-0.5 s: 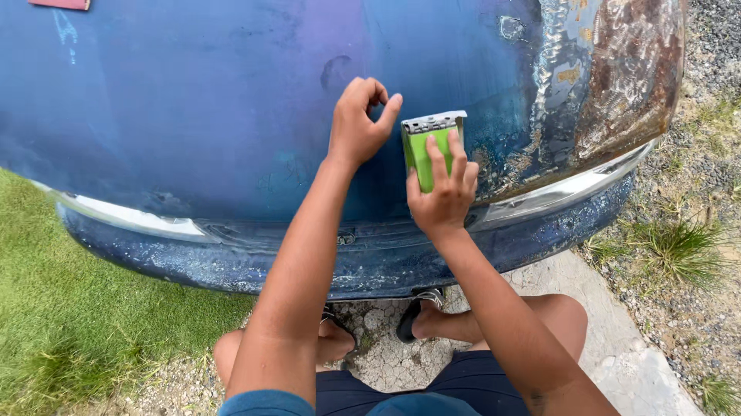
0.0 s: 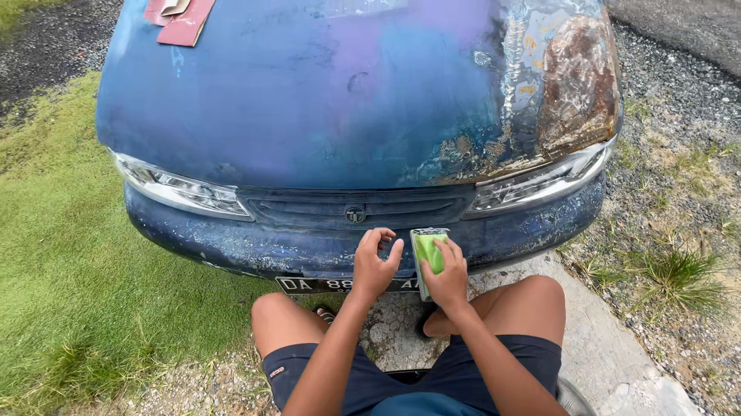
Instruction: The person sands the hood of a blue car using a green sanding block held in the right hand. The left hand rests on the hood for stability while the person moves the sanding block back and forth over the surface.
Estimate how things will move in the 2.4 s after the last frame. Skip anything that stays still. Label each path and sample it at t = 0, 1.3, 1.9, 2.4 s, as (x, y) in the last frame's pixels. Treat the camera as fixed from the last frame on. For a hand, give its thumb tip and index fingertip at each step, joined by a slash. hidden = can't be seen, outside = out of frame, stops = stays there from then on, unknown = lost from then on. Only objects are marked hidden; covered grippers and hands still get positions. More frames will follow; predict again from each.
green sanding block: (431, 259) (426, 113) (420, 88) (426, 129)
left hand: (399, 237)/(393, 235) (384, 120)/(375, 132) (377, 113)/(368, 127) (380, 113)/(371, 130)
right hand: (422, 257)/(433, 236) (415, 118)/(422, 95) (411, 88)/(419, 69) (414, 128)/(420, 106)

